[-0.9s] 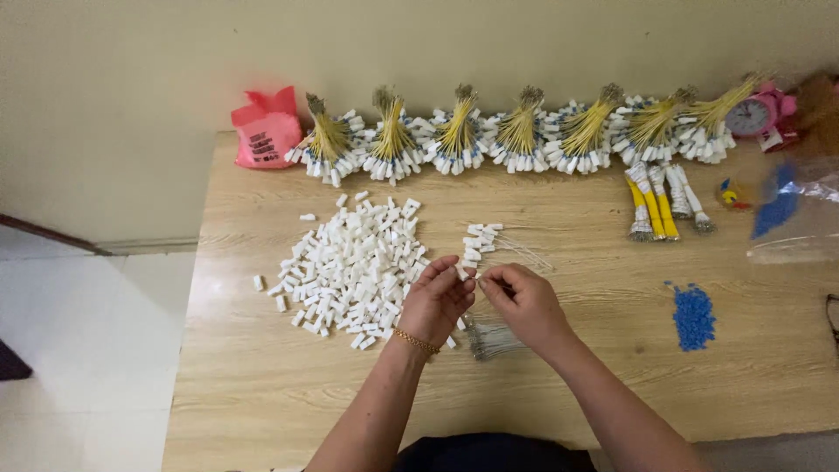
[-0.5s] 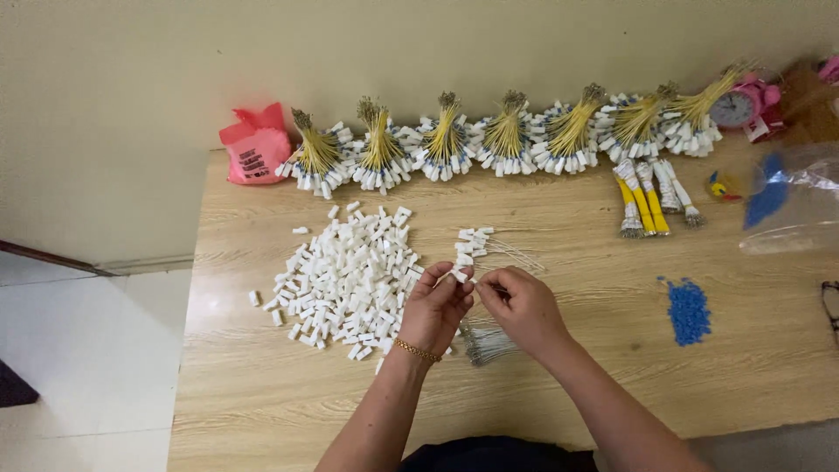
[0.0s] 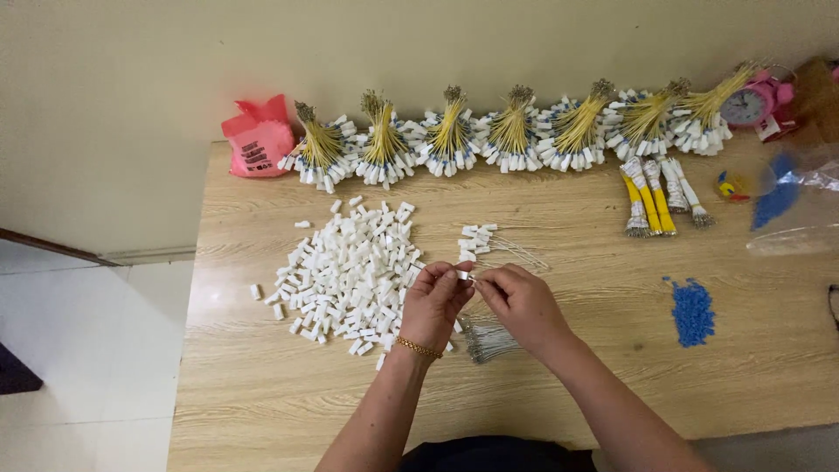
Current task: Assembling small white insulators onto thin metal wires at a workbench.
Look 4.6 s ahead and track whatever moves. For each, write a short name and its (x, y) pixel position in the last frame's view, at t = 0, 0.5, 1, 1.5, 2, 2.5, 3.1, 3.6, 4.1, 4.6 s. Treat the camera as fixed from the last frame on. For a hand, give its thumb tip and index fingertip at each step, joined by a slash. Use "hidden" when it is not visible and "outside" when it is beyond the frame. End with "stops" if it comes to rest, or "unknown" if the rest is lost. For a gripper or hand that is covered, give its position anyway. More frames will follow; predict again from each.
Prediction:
thin metal wire: (475, 279) hidden hidden hidden (496, 285) (496, 285) hidden hidden hidden hidden
small bunch of thin metal wires: hidden hidden hidden hidden hidden (488, 300) (492, 274) stops
left hand: (455, 272)/(451, 269) (461, 276)/(459, 266) (460, 274)/(457, 267) (457, 326)/(457, 322) (459, 324)/(456, 320) (451, 303)/(446, 298) (470, 286)/(471, 280) (473, 283)/(475, 282) (456, 276)/(463, 271) (448, 274)/(457, 263)
right hand: (480, 281)/(476, 280) (480, 283)/(482, 282) (475, 280)/(480, 280) (485, 267)/(481, 260) (486, 321)/(494, 318) (499, 306)/(504, 305) (494, 282)/(492, 280) (487, 288)/(486, 283) (487, 278)/(490, 272) (486, 281)/(490, 278)

